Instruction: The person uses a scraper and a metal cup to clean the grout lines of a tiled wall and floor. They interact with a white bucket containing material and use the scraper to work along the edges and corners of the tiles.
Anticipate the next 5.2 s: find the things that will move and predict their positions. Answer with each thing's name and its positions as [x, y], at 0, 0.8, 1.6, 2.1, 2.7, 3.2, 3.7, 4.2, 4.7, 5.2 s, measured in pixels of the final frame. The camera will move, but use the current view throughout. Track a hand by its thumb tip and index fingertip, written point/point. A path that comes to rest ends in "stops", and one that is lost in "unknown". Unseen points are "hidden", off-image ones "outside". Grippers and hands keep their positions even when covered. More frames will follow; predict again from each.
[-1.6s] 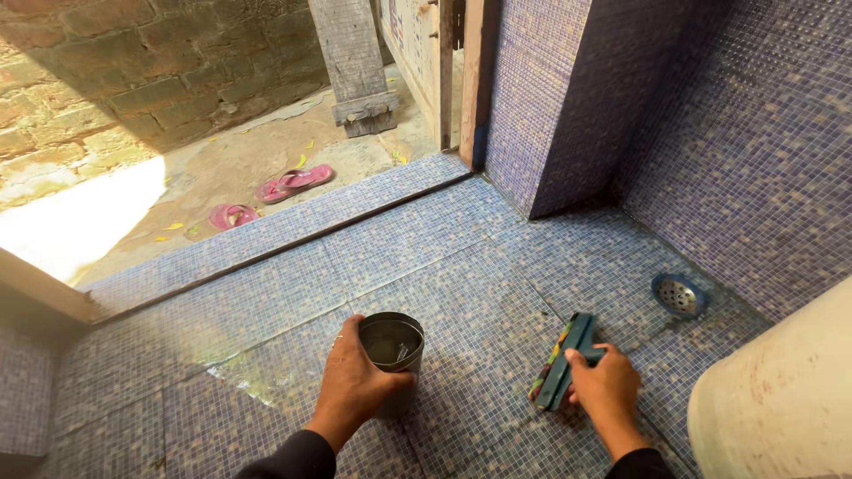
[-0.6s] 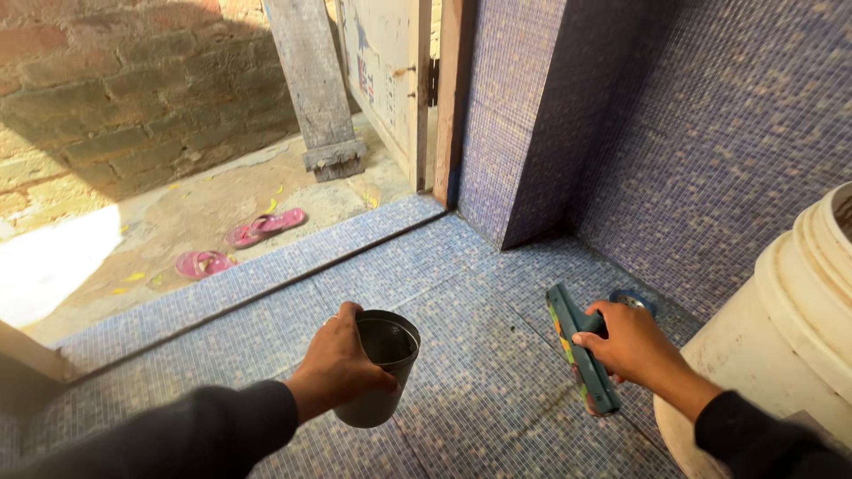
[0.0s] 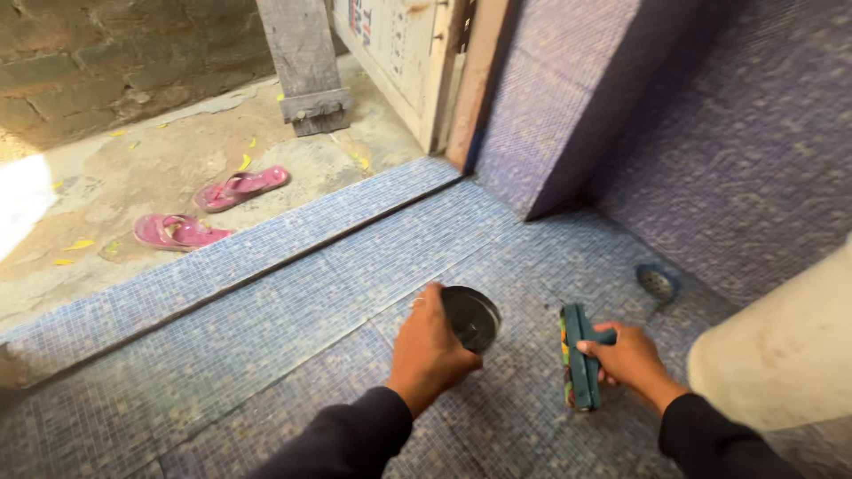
metal cup: [465, 325] [361, 328] [219, 338] [219, 336] [216, 338] [216, 339] [214, 337] [213, 339] [220, 335] [219, 334]
teal hand scraper: [579, 355] [453, 333] [332, 324] [294, 313] [312, 315] [287, 279] [290, 281] [301, 284] [312, 299] [294, 298]
left hand: [474, 357]/[437, 292] [379, 355]/[331, 295] [241, 346]/[176, 312] [248, 341]/[177, 313] [244, 343]/[176, 312] [242, 344]/[173, 314] [237, 337]/[174, 313] [238, 339]/[177, 315] [243, 338]/[179, 311] [244, 339]/[182, 309]
right hand: [580, 347]/[592, 334] [453, 326]/[466, 311] [332, 312]/[346, 299] [299, 300]/[306, 309] [310, 303]/[323, 295] [288, 279]/[301, 268] [285, 279]/[290, 264] [298, 283]/[305, 266] [309, 295]/[321, 277] [311, 302]/[299, 296]

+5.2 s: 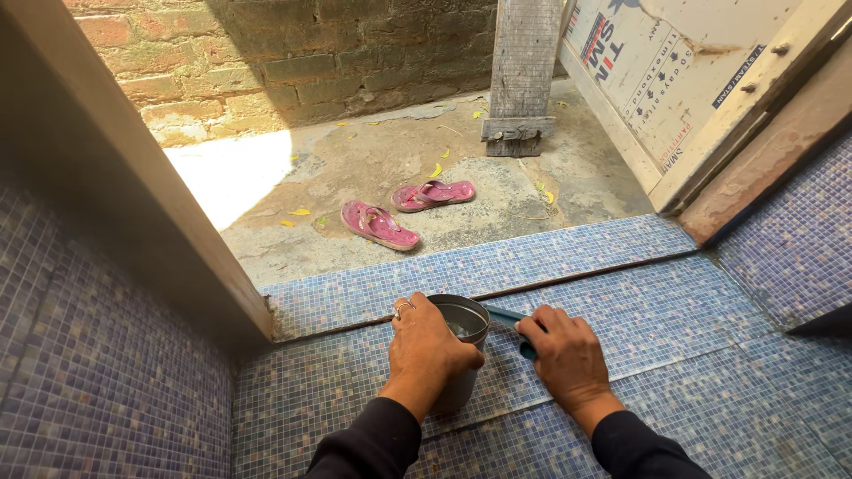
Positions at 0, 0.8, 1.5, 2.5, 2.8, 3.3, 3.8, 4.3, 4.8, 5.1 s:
metal cup: [454, 346] [455, 348] [385, 366] [325, 437] [346, 453] [358, 456] outside [295, 470] [248, 438] [247, 429]
teal hand scraper: [518, 326] [547, 324] [507, 431] [499, 437] [471, 471] [483, 465] outside outside outside [415, 396]
left hand: [482, 362]/[420, 307] [480, 361]/[422, 308] [410, 380]/[336, 317] [350, 465]/[283, 378] outside/[310, 390] outside/[312, 392] [311, 459]/[298, 461] [321, 456]/[267, 430] [298, 444]/[197, 405] [296, 431]/[204, 400]
right hand: [535, 336]/[525, 325] [554, 345]/[555, 329] [499, 427]/[512, 410] [500, 431]/[510, 418] [468, 467]/[479, 443] [481, 458]/[493, 438] [375, 472]/[387, 446] outside outside/[315, 460] [412, 386]/[422, 373]

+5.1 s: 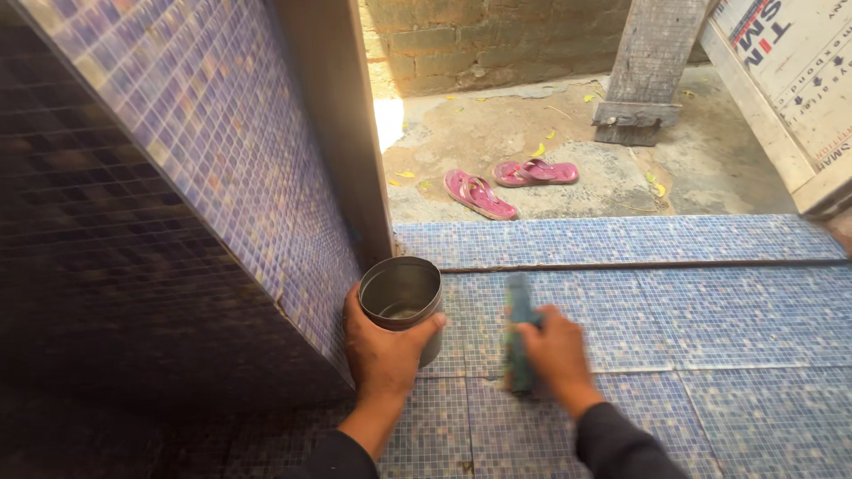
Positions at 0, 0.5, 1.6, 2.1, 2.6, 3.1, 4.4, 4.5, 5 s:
metal cup: [402, 307] [421, 287] [488, 294] [515, 326] [535, 333] [527, 335] [438, 365] [433, 365] [456, 374]
teal hand scraper: [519, 333] [439, 378] [538, 388] [673, 422] [543, 437] [742, 442] [456, 432] [439, 453] [628, 444]
left hand: [440, 317]/[372, 279] [460, 300]/[384, 257] [528, 320]/[454, 261] [556, 355]/[489, 289] [571, 365]/[507, 293] [563, 366]/[501, 294] [468, 376]/[406, 313] [462, 375]/[394, 311] [486, 388]/[426, 324]
right hand: [519, 323]/[529, 315] [431, 322]/[431, 320] [543, 381]/[550, 373] [676, 415]/[691, 400] [550, 414]/[560, 394] [722, 429]/[739, 419] [459, 436]/[462, 415] [445, 434]/[441, 417] [636, 446]/[632, 416]

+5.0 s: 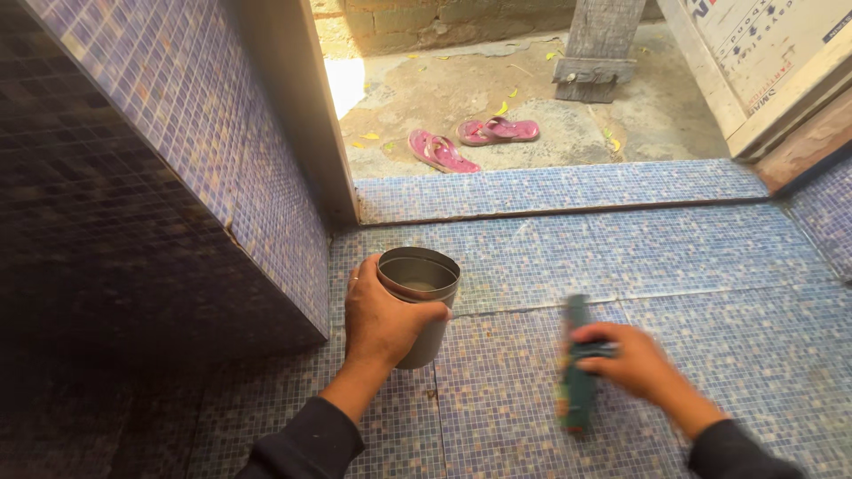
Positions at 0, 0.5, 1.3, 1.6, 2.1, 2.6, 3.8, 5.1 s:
metal cup: [417, 302] [408, 293] [464, 294] [453, 294] [456, 281] [567, 294] outside outside
teal hand scraper: [576, 363] [464, 334] [632, 292] [533, 277] [533, 274] [755, 341] outside outside
left hand: [444, 311]/[388, 259] [434, 300]/[373, 249] [488, 303]/[442, 250] [474, 303]/[426, 242] [481, 291]/[436, 232] [601, 316]/[560, 228] outside outside
right hand: [583, 364]/[580, 339] [450, 314]/[449, 288] [635, 284]/[657, 274] [533, 275]/[541, 262] [535, 270]/[550, 256] [765, 331]/[778, 318] outside [834, 411]/[832, 397]

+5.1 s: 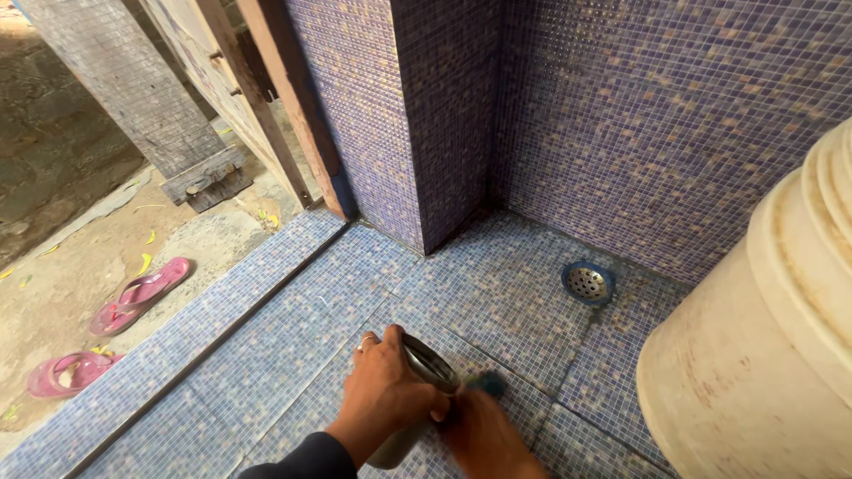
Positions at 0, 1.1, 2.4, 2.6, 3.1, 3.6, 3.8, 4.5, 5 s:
metal cup: [411, 395] [451, 348] [172, 304] [87, 303] outside outside outside outside outside
teal hand scraper: [485, 387] [507, 336] [286, 309] [226, 316] outside outside outside [159, 410] outside
left hand: [442, 412]/[399, 349] [479, 360]/[440, 312] [193, 321]/[154, 247] [112, 322]/[62, 250] outside outside outside outside/[0, 407] outside
right hand: [445, 418]/[440, 407] [533, 361]/[530, 354] [317, 323]/[310, 304] [234, 334]/[233, 312] outside outside outside [150, 407]/[176, 378] outside

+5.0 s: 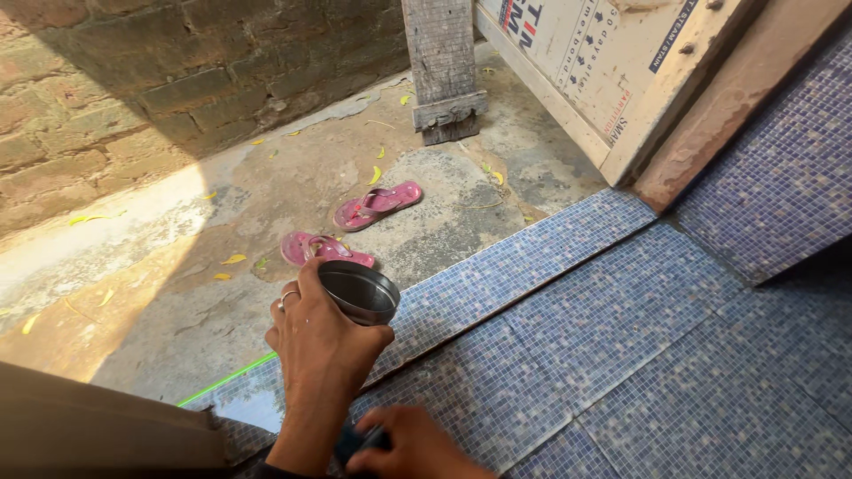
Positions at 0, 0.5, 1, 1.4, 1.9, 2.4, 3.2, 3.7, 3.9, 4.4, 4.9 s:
metal cup: [346, 307] [353, 319] [430, 298] [497, 237] [488, 231] [536, 221] [586, 214] [587, 218] [564, 225] [538, 254] [528, 243]
teal hand scraper: [357, 446] [487, 398] [498, 366] [583, 304] [544, 292] [575, 244] [662, 261] [731, 306] [602, 316] [650, 331] [567, 361]
left hand: [387, 337]/[317, 264] [388, 350]/[330, 272] [472, 318]/[470, 246] [538, 261]/[554, 206] [514, 251]/[461, 183] [556, 243]/[511, 190] [604, 240]/[565, 180] [605, 247]/[563, 187] [587, 257]/[542, 193] [566, 278]/[511, 213] [554, 269]/[499, 205]
right hand: [362, 455]/[365, 431] [483, 393]/[482, 366] [484, 347]/[489, 324] [570, 296]/[585, 278] [536, 273]/[542, 258] [575, 233]/[586, 223] [667, 248]/[688, 251] [730, 289]/[753, 290] [607, 309]/[616, 297] [652, 322]/[659, 307] [564, 356]/[561, 330]

